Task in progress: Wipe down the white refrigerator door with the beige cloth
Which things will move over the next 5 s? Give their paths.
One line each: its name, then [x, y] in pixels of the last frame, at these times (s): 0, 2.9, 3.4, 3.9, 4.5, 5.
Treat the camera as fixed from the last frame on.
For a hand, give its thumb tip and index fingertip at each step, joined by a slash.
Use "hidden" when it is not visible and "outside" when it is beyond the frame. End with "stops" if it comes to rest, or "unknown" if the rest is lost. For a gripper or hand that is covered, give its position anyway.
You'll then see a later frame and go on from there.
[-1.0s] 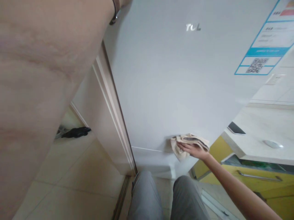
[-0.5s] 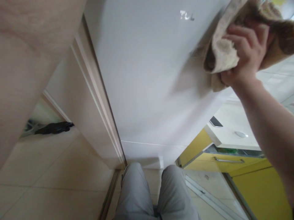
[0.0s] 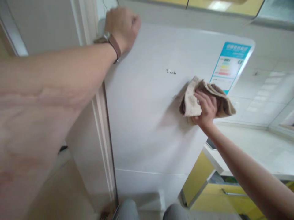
beige cloth: [205, 100] [122, 149] [121, 109] [120, 67] [122, 134] [129, 170]
left hand: [140, 15]/[129, 30] [120, 144]/[115, 139] unknown
right hand: [190, 110]/[194, 94] [217, 39]/[213, 48] [217, 40]/[211, 48] [218, 37]/[213, 44] [219, 36]/[215, 41] [220, 36]/[217, 39]

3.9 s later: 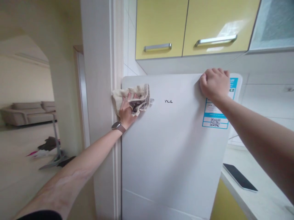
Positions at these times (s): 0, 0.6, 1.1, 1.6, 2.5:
beige cloth: [132, 100] [131, 152] [133, 191] [142, 159] [161, 94]
left hand: [138, 109]/[139, 99] [135, 157]/[136, 152] [138, 196]/[137, 191] unknown

